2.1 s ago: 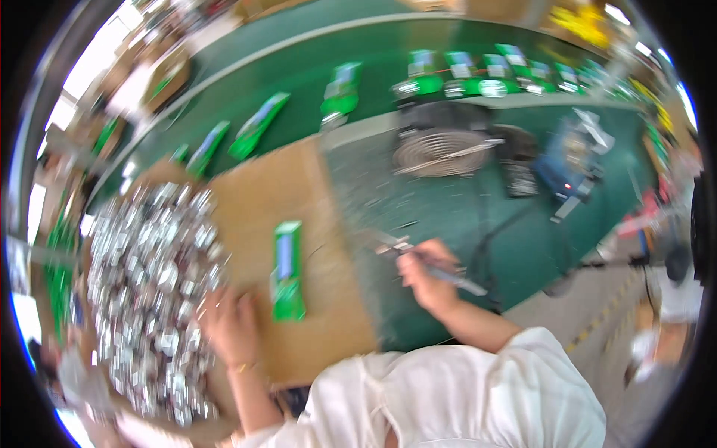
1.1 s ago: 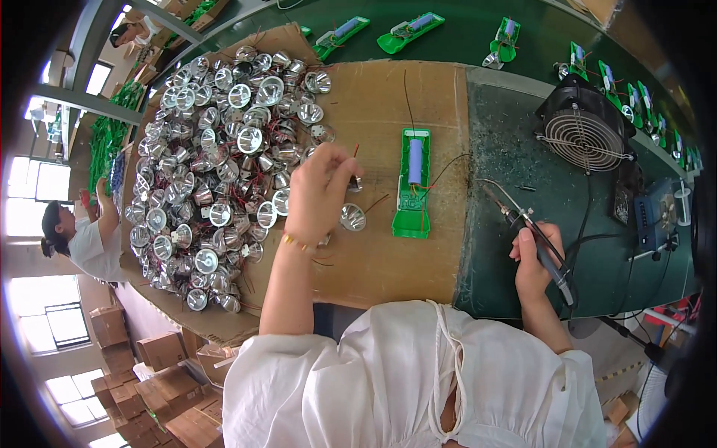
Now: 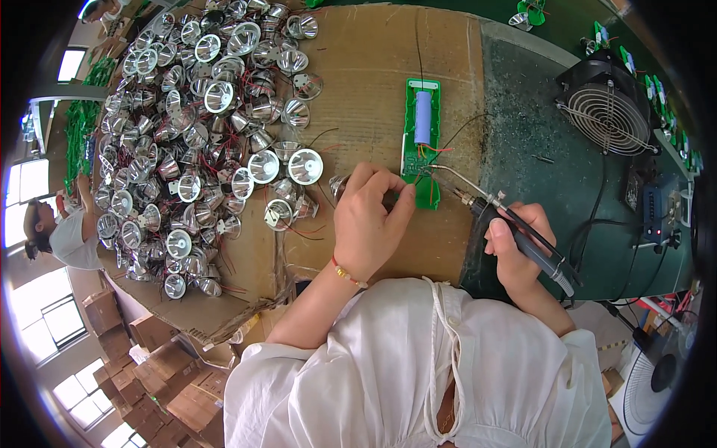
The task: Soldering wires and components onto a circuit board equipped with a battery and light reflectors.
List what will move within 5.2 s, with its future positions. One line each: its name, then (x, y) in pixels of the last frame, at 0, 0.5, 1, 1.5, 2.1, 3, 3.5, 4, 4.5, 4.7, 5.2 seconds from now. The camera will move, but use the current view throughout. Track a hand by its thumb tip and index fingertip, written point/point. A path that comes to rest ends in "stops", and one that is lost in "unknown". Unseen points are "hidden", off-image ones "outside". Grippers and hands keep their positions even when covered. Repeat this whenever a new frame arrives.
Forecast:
soldering iron with solder feeder: (518, 235) (525, 232) (523, 234) (525, 239) (514, 222) (543, 232) (549, 224) (545, 226) (557, 208) (558, 209) (539, 243)
green housing with battery and circuit board: (422, 144) (422, 144) (422, 144) (422, 144) (422, 144) (422, 144) (526, 43) (545, 9) stops
green housing with battery and circuit board: outside outside outside outside outside outside outside outside (444, 141) (440, 147) (440, 147)
silver reflector with wires: (389, 202) (388, 199) (393, 214) (398, 228) (397, 228) (394, 228) (490, 95) (538, 28) stops
silver reflector with wires: hidden hidden hidden hidden hidden hidden hidden hidden (318, 178) (318, 174) (398, 228)
left hand: (407, 189)/(400, 189) (408, 187)/(399, 189) (415, 199)/(408, 189) (407, 190)/(400, 189) (406, 182)/(398, 185) (392, 185)/(379, 181) (476, 57)/(468, 54) (452, 6)/outside (436, 200)/(413, 145) (336, 162)/(326, 149) (403, 186)/(396, 183)
right hand: (492, 219)/(502, 216) (506, 217)/(513, 211) (504, 217)/(510, 212) (501, 220)/(507, 216) (488, 208)/(497, 205) (524, 211)/(529, 209) (530, 199)/(535, 199) (523, 201)/(529, 200) (543, 188)/(545, 189) (545, 188)/(545, 186) (520, 228)/(527, 220)

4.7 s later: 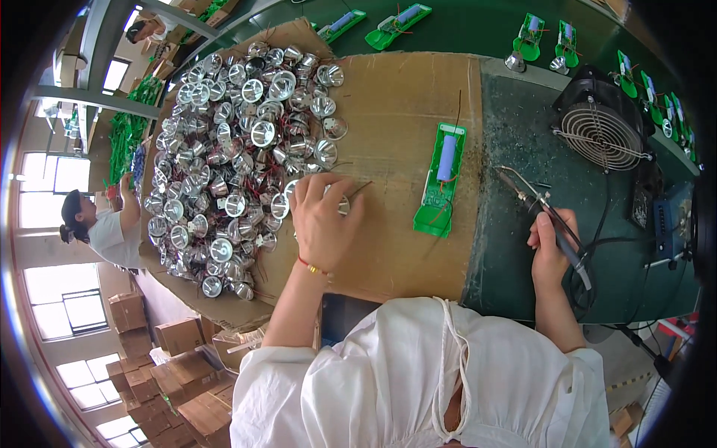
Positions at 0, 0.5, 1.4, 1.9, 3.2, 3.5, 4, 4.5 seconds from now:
soldering iron with solder feeder: (557, 233) (532, 265) (517, 267) (510, 257) (546, 244) (537, 251) (550, 239) (550, 238)
green housing with battery and circuit board: (441, 179) (441, 179) (441, 179) (441, 179) (481, 82) (515, 31) stops
green housing with battery and circuit board: (398, 26) (398, 26) (398, 26) (398, 26) (398, 26) (440, 18) (430, 137) (429, 186)
silver reflector with wires: (339, 204) (403, 250) hidden hidden (468, 136) (490, 45) stops
left hand: (356, 195)/(348, 184) (411, 216)/(405, 214) (421, 215)/(415, 220) (420, 212)/(413, 217) (446, 117)/(439, 119) (453, 24)/(439, 5) (430, 169)/(430, 121) (327, 130)/(328, 127)
right hand: (542, 213)/(544, 212) (513, 251)/(521, 244) (496, 250)/(505, 248) (489, 242)/(497, 241) (527, 221)/(532, 222) (517, 230)/(525, 230) (533, 218)/(536, 217) (534, 216)/(537, 218)

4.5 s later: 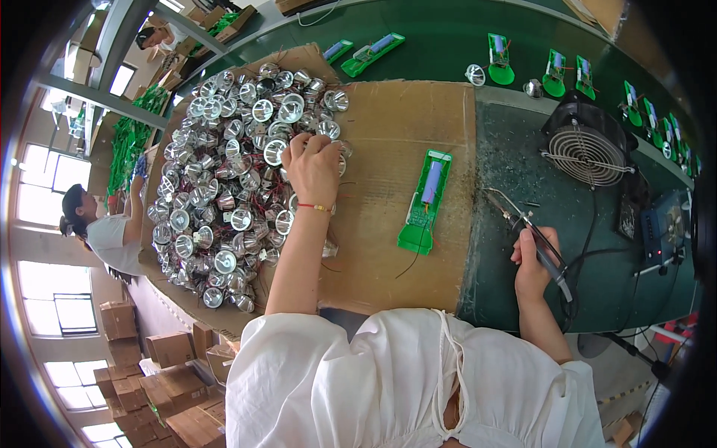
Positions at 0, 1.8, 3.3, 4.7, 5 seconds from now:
soldering iron with solder feeder: (540, 249) hidden (507, 267) (529, 265) (535, 250)
green housing with battery and circuit board: (372, 54) (372, 54) (372, 54) (420, 67) (434, 181)
silver reflector with wires: (328, 131) (404, 254) (405, 255) (477, 76) (477, 76)
left hand: (336, 147)/(338, 145) (417, 225)/(413, 223) (421, 230)/(420, 236) (410, 90)/(404, 58) (436, 215)/(413, 165)

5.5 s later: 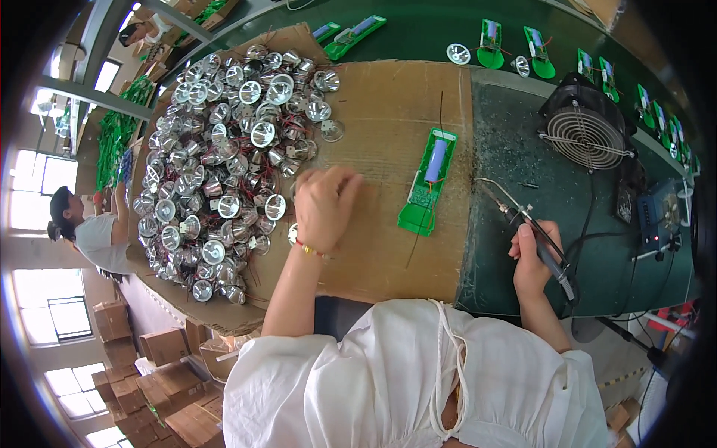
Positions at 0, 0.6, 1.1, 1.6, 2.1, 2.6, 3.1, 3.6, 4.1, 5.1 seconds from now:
soldering iron with solder feeder: (540, 244) (498, 249) (515, 250) (514, 254) (509, 254) (511, 257) (518, 261) (531, 254) (537, 253) (534, 243)
green housing with battery and circuit board: (428, 181) (428, 181) (428, 181) (428, 181) (428, 181) (428, 181) (428, 181) (434, 177) (467, 71) (491, 46)
green housing with battery and circuit board: (355, 37) (355, 37) (355, 37) (355, 37) (355, 37) (355, 37) (355, 37) (355, 37) (355, 37) (411, 138)
silver reflector with wires: (334, 197) (366, 219) (395, 238) (397, 239) (401, 241) (404, 240) (407, 240) (409, 237) (451, 119) (463, 61)
left hand: (358, 179)/(353, 185) (412, 203)/(402, 208) (413, 203)/(402, 210) (409, 211)/(400, 212) (413, 211)/(407, 212) (416, 209)/(408, 212) (417, 208)/(409, 215) (413, 205)/(405, 210) (440, 98)/(435, 106) (411, 185)/(389, 131)
right hand: (522, 224)/(525, 224) (471, 234)/(482, 234) (492, 229)/(496, 230) (491, 235)/(496, 236) (483, 239)/(492, 239) (485, 239)/(493, 239) (494, 241)/(500, 239) (512, 237)/(519, 237) (514, 231)/(522, 232) (514, 221)/(519, 224)

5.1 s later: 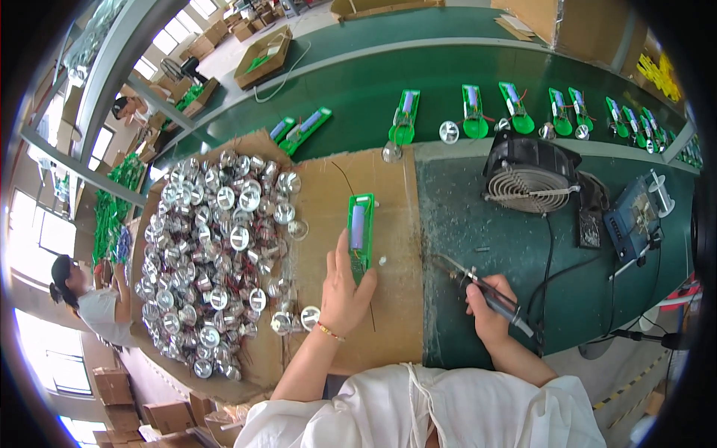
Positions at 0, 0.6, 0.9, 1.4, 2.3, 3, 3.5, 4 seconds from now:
soldering iron with solder feeder: (495, 300) (502, 293) (503, 290) (501, 294) (499, 295) (500, 296) (506, 289) (512, 300)
green housing with battery and circuit board: (360, 235) (389, 301) (387, 289) stops
small white plastic strip: hidden hidden (373, 294) (374, 300) (382, 247) (383, 240) stops
left hand: (369, 271)/(344, 228) (397, 325)/(374, 285) (364, 306)/(348, 285) (376, 303)/(374, 287) (369, 242)/(368, 241) (392, 300)/(375, 266) (312, 329)/(318, 314) (325, 330)/(320, 315)
right hand: (472, 285)/(478, 286) (478, 275)/(483, 274) (478, 272)/(483, 272) (476, 275)/(481, 273) (472, 279)/(478, 277) (476, 278)/(481, 277) (485, 273)/(487, 272) (494, 281)/(496, 280)

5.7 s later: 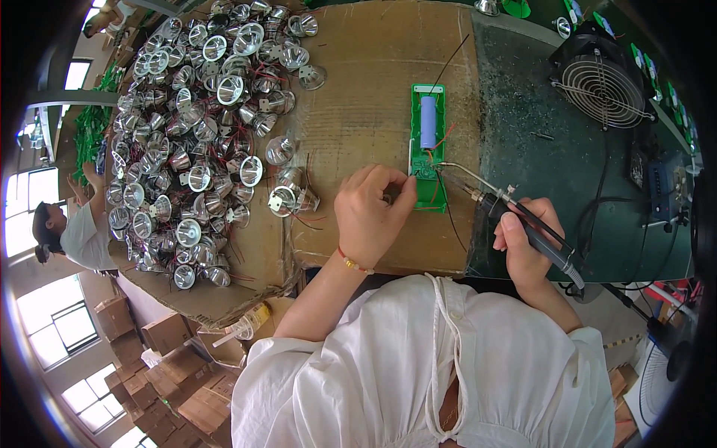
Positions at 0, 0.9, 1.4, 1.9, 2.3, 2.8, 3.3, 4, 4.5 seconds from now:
soldering iron with solder feeder: (530, 232) (525, 239) (538, 233) (555, 219) (551, 220) (555, 199) (557, 218) (528, 243) (529, 235)
green housing with battery and circuit board: (427, 148) (427, 148) (428, 145) (466, 41) outside stops
green housing with battery and circuit board: outside outside outside outside outside (435, 131) (431, 144) stops
silver reflector with wires: (391, 194) (396, 196) (395, 193) (430, 101) outside stops
silver reflector with wires: (280, 150) (280, 150) (280, 150) (280, 150) (280, 150) (280, 150) (278, 153) (393, 196) (395, 193)
small white plastic strip: (428, 88) (428, 88) (427, 88) (457, 8) outside hidden hidden hidden hidden
left hand: (409, 180)/(400, 184) (416, 185)/(409, 188) (414, 183)/(406, 186) (446, 66)/(430, 72) outside (449, 179)/(413, 123) (320, 175)/(307, 170) (414, 186)/(404, 191) (417, 188)/(408, 194)
right hand: (503, 214)/(513, 212) (495, 219)/(505, 217) (513, 211)/(522, 209) (529, 193)/(535, 195) (520, 194)/(528, 195) (538, 179)/(539, 183) (540, 194)/(541, 194) (498, 222)/(509, 218) (504, 215)/(511, 215)

